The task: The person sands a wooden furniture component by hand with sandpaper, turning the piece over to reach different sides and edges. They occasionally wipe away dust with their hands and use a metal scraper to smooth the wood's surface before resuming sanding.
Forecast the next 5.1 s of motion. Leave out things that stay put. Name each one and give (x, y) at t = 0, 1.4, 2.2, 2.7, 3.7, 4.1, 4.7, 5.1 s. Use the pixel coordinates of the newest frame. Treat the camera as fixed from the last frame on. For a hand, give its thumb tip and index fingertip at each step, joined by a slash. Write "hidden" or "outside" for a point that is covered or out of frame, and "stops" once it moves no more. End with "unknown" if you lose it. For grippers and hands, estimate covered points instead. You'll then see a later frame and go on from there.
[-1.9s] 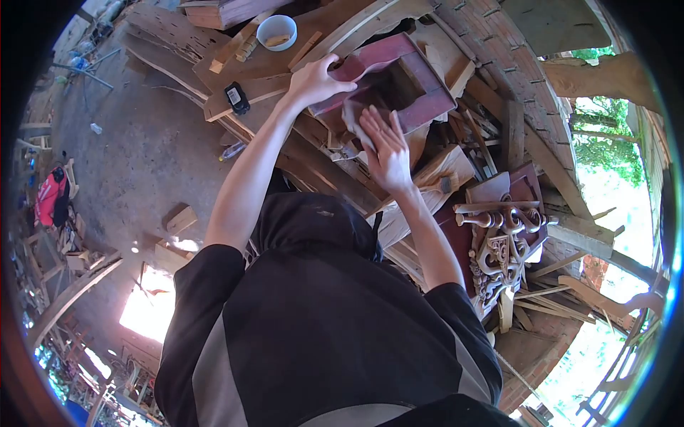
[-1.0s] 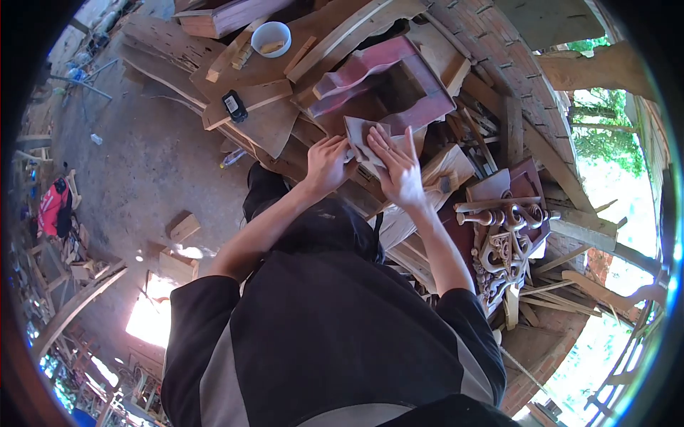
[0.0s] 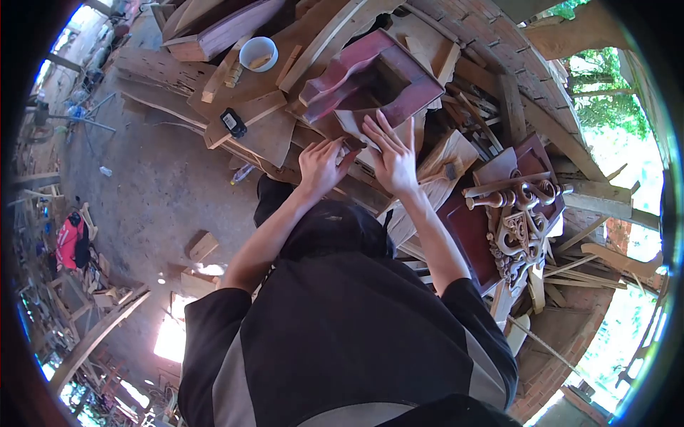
small reddish wooden stool with curved legs: (372, 88) (392, 101) (358, 98) (355, 98) stops
folded sheet of sandpaper: (355, 125) (463, 156) (468, 148) (369, 117) (412, 90) (359, 124) (353, 121) (407, 88)
left hand: (357, 151)/(345, 139) (403, 130)/(409, 99) (312, 84)/(315, 80) (309, 83)/(309, 75) (309, 88)/(307, 82) (309, 83)/(308, 73) (307, 85)/(307, 75) (308, 84)/(308, 79)
right hand: (371, 146)/(365, 129) (462, 162)/(456, 162) (470, 158)/(468, 154) (389, 139)/(381, 121) (407, 114)/(407, 96) (385, 144)/(370, 131) (383, 131)/(369, 119) (412, 113)/(406, 97)

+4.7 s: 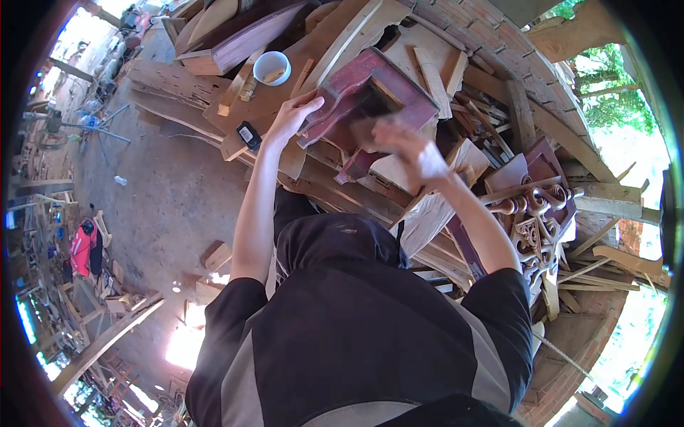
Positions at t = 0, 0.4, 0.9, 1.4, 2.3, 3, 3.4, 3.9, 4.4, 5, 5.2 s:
small reddish wooden stool with curved legs: (368, 109) (365, 110) (368, 110) (368, 110) (379, 125) (380, 121) (377, 122) (381, 127) (375, 121) (373, 124) (381, 123)
folded sheet of sandpaper: (367, 133) (417, 100) (414, 105) (367, 149) (438, 116) (365, 87) (372, 88) (355, 74) (391, 95) (421, 111) (365, 71)
left hand: (321, 99)/(320, 89) (322, 98)/(322, 93) (321, 94)/(321, 86) (321, 95)/(320, 84) (328, 127)/(324, 114) (347, 134)/(341, 107) (345, 133)/(340, 110) (343, 138)/(336, 114) (344, 138)/(337, 113) (344, 134)/(337, 112) (343, 130)/(339, 108)
right hand: (396, 142)/(382, 131) (423, 124)/(417, 109) (424, 126)/(419, 113) (396, 164)/(382, 155) (443, 129)/(449, 120) (368, 105)/(361, 89) (379, 106)/(374, 82) (356, 87)/(349, 70) (403, 106)/(394, 94) (423, 115)/(419, 105) (367, 78)/(370, 66)

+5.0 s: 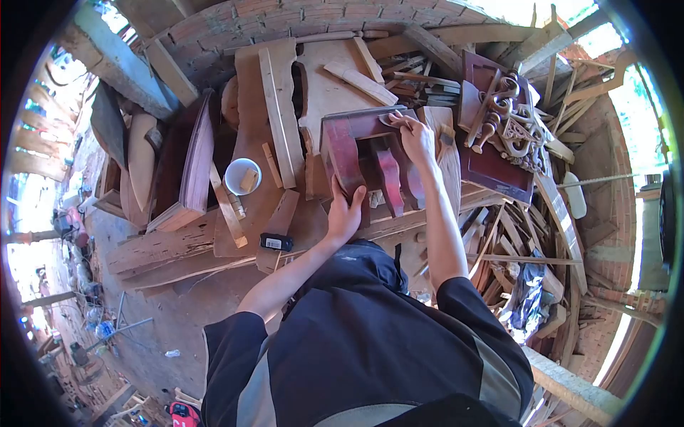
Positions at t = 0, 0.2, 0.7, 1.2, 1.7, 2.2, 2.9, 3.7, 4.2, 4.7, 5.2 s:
folded sheet of sandpaper: (391, 121) (333, 126) (338, 127) (332, 151) (312, 155) (334, 132) (338, 177) (338, 163) (326, 122) (343, 154) (333, 181)
left hand: (361, 186)/(333, 171) (358, 183)/(333, 167) (359, 185)/(335, 171) (359, 188)/(337, 170) (359, 188)/(342, 174) (354, 185)/(343, 175) (348, 189)/(334, 183) (343, 187)/(339, 182) (344, 183)/(325, 176) (348, 182)/(324, 174) (350, 182)/(325, 172)
right hand: (395, 123)/(386, 118) (339, 130)/(332, 119) (347, 144)/(331, 127) (339, 163)/(326, 147) (320, 165)/(305, 159) (357, 134)/(333, 131) (357, 162)/(339, 170) (361, 153)/(340, 155) (345, 134)/(327, 124) (357, 159)/(337, 153) (357, 180)/(334, 182)

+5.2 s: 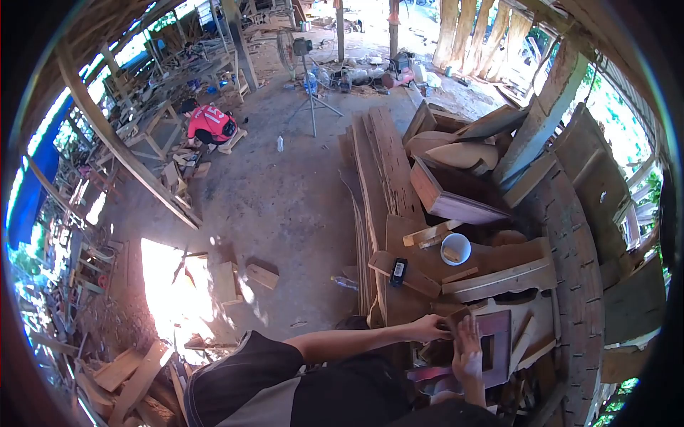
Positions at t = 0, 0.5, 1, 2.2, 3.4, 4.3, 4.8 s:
small reddish wooden stool with curved legs: (466, 352) (463, 350) (463, 349) (483, 355) (474, 349) stops
folded sheet of sandpaper: (461, 321) (499, 310) (480, 320) (471, 311) (487, 329) (476, 332) (492, 328)
left hand: (455, 336)/(460, 318) (455, 336)/(455, 320) (454, 333)/(456, 315) (465, 330)/(483, 322) (472, 338)/(498, 326) (463, 337)/(483, 327) (479, 335)/(498, 324)
right hand: (460, 341)/(461, 322) (493, 326)/(499, 309) (483, 333)/(485, 314) (480, 351)/(488, 341) (512, 334)/(506, 348) stops

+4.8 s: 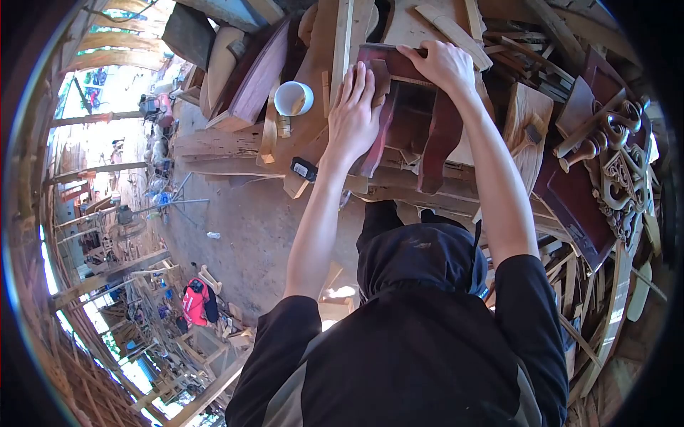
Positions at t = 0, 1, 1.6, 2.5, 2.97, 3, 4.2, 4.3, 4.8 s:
folded sheet of sandpaper: (374, 81) (361, 142) (351, 69) (441, 119) (377, 83) (376, 86) (373, 104) (356, 127) (350, 140)
left hand: (379, 101)/(370, 72) (363, 166)/(358, 139) (363, 76)/(358, 68) (451, 155)/(448, 114) (384, 126)/(396, 103) (382, 124)/(393, 104) (363, 140)/(366, 122) (358, 154)/(364, 134) (353, 160)/(359, 145)
right hand: (398, 48)/(426, 55) (399, 50)/(425, 56) (395, 48)/(423, 55) (398, 51)/(411, 51) (393, 52)/(411, 53) (393, 51)/(411, 53) (397, 50)/(419, 56) (399, 50)/(421, 57) (398, 48)/(424, 58)

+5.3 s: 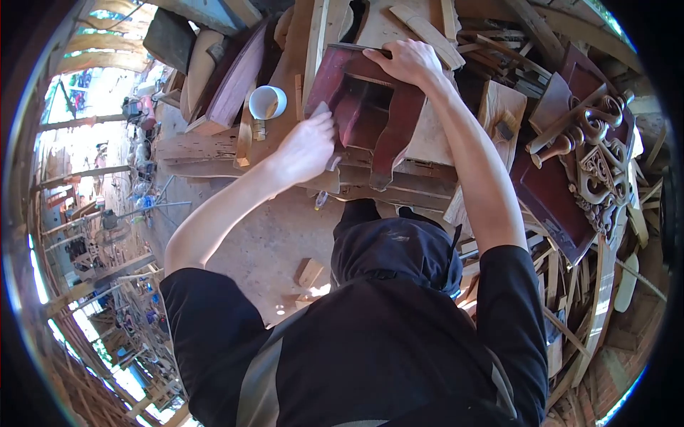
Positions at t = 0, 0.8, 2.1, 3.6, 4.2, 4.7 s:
small reddish wooden stool with curved legs: (367, 109) (367, 110) (362, 113) (349, 102) (355, 99) (363, 93)
folded sheet of sandpaper: (321, 114) (312, 116) (396, 118) hidden hidden hidden
left hand: (325, 151)/(326, 141) (323, 147)/(324, 140) (415, 133)/(400, 115) (409, 131)/(398, 115) (415, 109)/(411, 106) (416, 102)/(415, 98)
right hand: (364, 52)/(390, 59) (365, 54)/(386, 54) (367, 51)/(389, 47) (376, 45)/(406, 43) (374, 43)/(396, 39) (368, 47)/(390, 44)

